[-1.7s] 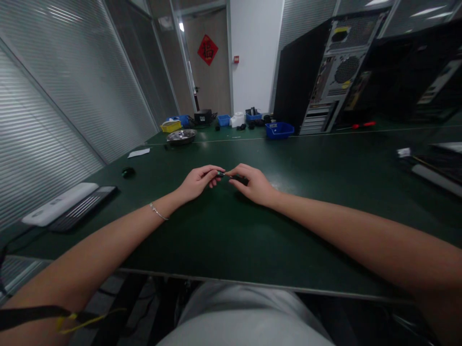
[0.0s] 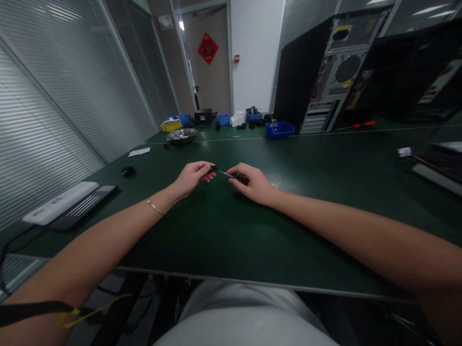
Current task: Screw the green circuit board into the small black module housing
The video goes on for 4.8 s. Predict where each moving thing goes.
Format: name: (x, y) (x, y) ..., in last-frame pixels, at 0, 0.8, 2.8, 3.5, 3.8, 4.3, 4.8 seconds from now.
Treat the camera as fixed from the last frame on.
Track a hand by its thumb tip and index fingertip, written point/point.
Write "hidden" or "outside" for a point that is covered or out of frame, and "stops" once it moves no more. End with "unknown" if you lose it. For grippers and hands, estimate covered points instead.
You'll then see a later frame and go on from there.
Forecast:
small black module housing: (213, 168) (218, 171) (225, 182) (224, 183) (225, 179) stops
tiny green circuit board: hidden (216, 168) hidden hidden hidden hidden (225, 175)
left hand: (213, 168)/(218, 168) (218, 173)/(220, 168) (147, 169)/(126, 159) (166, 172)/(153, 160) (202, 173)/(204, 166) (229, 180)/(232, 177) (223, 177)/(225, 174)

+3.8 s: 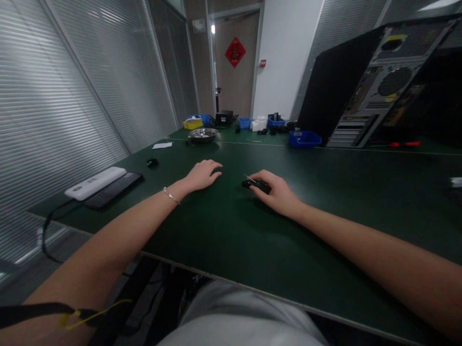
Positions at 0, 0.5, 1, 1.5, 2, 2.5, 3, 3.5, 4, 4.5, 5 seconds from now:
small black module housing: (246, 184) (250, 182) (247, 181) (245, 179) (241, 176) (240, 175) (240, 177) (242, 179) stops
left hand: (221, 174)/(224, 167) (251, 185)/(253, 182) (244, 181)/(246, 178) (242, 181)/(244, 176) (240, 181)/(245, 174) (238, 177)/(245, 173) (238, 177)/(245, 173) (242, 181)/(248, 176) stops

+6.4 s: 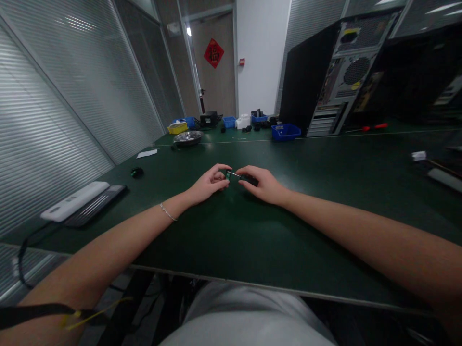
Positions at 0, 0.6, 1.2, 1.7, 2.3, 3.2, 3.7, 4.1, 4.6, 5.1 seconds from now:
left hand: (229, 182)/(232, 170) (224, 177)/(231, 167) (226, 176)/(233, 173) (226, 176)/(233, 174) (225, 178)/(234, 176) (228, 181)/(235, 174) (228, 181)/(236, 178) (227, 180)/(227, 174) (229, 184)/(230, 178) (229, 184)/(230, 179)

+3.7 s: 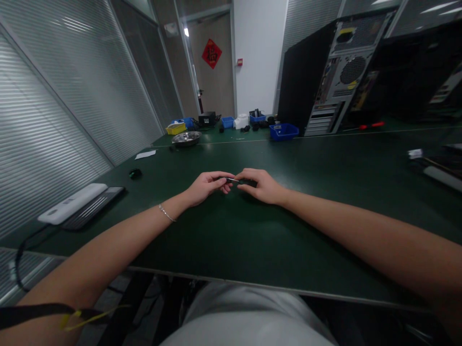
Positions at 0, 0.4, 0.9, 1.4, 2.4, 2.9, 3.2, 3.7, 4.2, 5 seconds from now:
small black module housing: (228, 181) (218, 175) (218, 177) (218, 179) (220, 173) (222, 175) (226, 178) (226, 189) (218, 175) (221, 177)
tiny green circuit board: hidden (221, 175) (223, 178) (223, 179) (222, 176) (222, 175) (226, 183) (233, 196) (233, 196) (235, 182)
left hand: (226, 182)/(235, 178) (226, 180)/(226, 175) (228, 184)/(228, 178) (227, 184)/(229, 179) (224, 176)/(229, 171) (226, 180)/(230, 174) (227, 181)/(231, 176) (229, 194)/(235, 188) (224, 181)/(227, 174) (223, 184)/(227, 172)

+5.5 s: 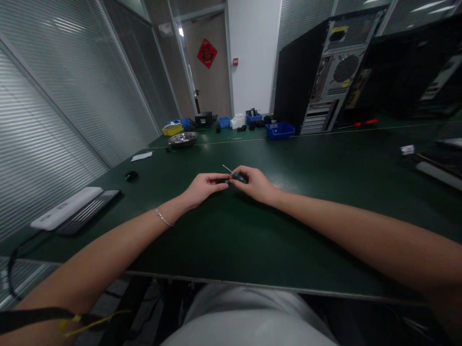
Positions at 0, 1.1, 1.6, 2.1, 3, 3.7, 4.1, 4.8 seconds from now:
small black module housing: (221, 180) (223, 180) (102, 159) (141, 164) (217, 172) stops
tiny green circuit board: (229, 181) hidden hidden hidden (214, 171) hidden hidden hidden
left hand: (228, 187)/(231, 176) (227, 184)/(232, 177) (118, 151)/(113, 153) unknown

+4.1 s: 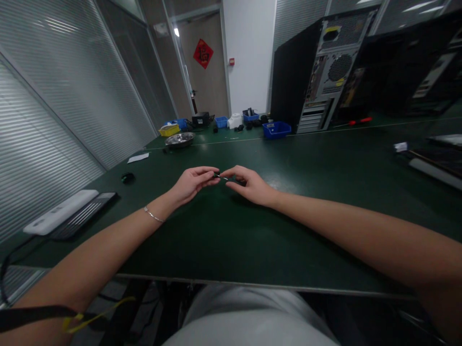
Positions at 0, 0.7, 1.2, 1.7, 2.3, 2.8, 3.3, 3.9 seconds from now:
small black module housing: (216, 175) (214, 173) (209, 167) (216, 173) (214, 172) (217, 175) stops
right hand: (229, 185)/(220, 177) (229, 185)/(221, 174) (228, 177)/(234, 187) (229, 181)/(223, 173) (228, 182)/(221, 175) (228, 184)/(220, 177) stops

